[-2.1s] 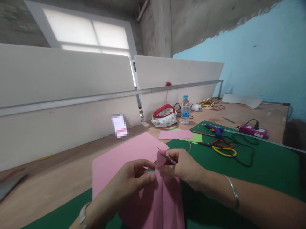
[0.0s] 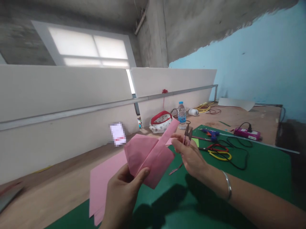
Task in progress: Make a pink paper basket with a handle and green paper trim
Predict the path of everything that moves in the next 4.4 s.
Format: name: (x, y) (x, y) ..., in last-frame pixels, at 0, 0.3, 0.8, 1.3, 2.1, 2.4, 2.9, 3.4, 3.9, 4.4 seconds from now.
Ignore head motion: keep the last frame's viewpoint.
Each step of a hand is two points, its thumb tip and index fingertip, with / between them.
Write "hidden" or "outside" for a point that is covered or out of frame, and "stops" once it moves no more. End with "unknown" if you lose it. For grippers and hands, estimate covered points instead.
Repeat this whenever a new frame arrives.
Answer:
pink paper basket: (149, 158) (154, 161) (153, 163) (149, 165) (154, 195) (154, 193) (155, 192) (146, 202) (150, 205) (152, 207)
pink thread snips: (187, 137) (182, 139) (178, 139) (172, 146) (169, 169) (168, 171) (166, 164) (163, 167) (154, 168) (154, 170)
left hand: (150, 166)/(146, 161) (150, 165)/(149, 166) (146, 162)/(150, 163) (153, 168)/(153, 166) (151, 183)/(152, 181) (150, 188)/(151, 190) (147, 179)/(147, 193) (143, 184)/(145, 194) (148, 186)/(157, 172) (149, 188)/(160, 175)
right hand: (171, 140)/(172, 141) (165, 147)/(170, 149) (164, 149)/(169, 149) (160, 155)/(165, 154) (157, 176)/(159, 175) (158, 179)/(157, 174) (156, 177)/(161, 173) (156, 175)/(156, 178) (155, 168)/(165, 182) (153, 170)/(155, 184)

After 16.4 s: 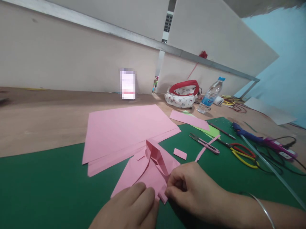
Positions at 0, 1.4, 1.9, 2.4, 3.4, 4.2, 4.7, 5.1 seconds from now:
pink paper basket: (148, 170) (149, 169) (152, 168) (150, 168) (150, 194) (147, 207) (156, 207) (168, 164)
right hand: (169, 191)/(169, 199) (175, 199)/(171, 203) (176, 202)/(166, 196) (172, 202)/(174, 207) (191, 177)/(177, 171) (199, 205)/(186, 216) (182, 206)/(179, 194) (186, 161)/(188, 161)

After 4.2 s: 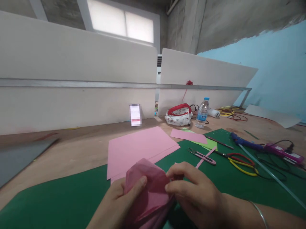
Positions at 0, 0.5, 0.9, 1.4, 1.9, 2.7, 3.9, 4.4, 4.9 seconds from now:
pink paper basket: (148, 194) (156, 199) (162, 170) (158, 179) (160, 188) (160, 184) (161, 201) (160, 197) (151, 190)
right hand: (180, 192)/(168, 194) (173, 198)/(171, 191) (174, 167)/(178, 168) (171, 175)/(171, 173) (171, 170)/(180, 177) (174, 171)/(176, 176) (177, 207)/(172, 195) (178, 198)/(179, 189) (178, 184)/(179, 179)

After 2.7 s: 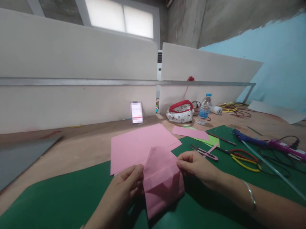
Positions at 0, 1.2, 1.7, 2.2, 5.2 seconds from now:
pink paper basket: (162, 179) (163, 196) (162, 192) (154, 185) (164, 189)
left hand: (150, 165)/(147, 179) (167, 187)/(161, 194) unknown
right hand: (176, 167)/(178, 171) (179, 202)/(174, 190) (180, 192)/(181, 184) (180, 179)/(181, 174) (179, 169)/(174, 165)

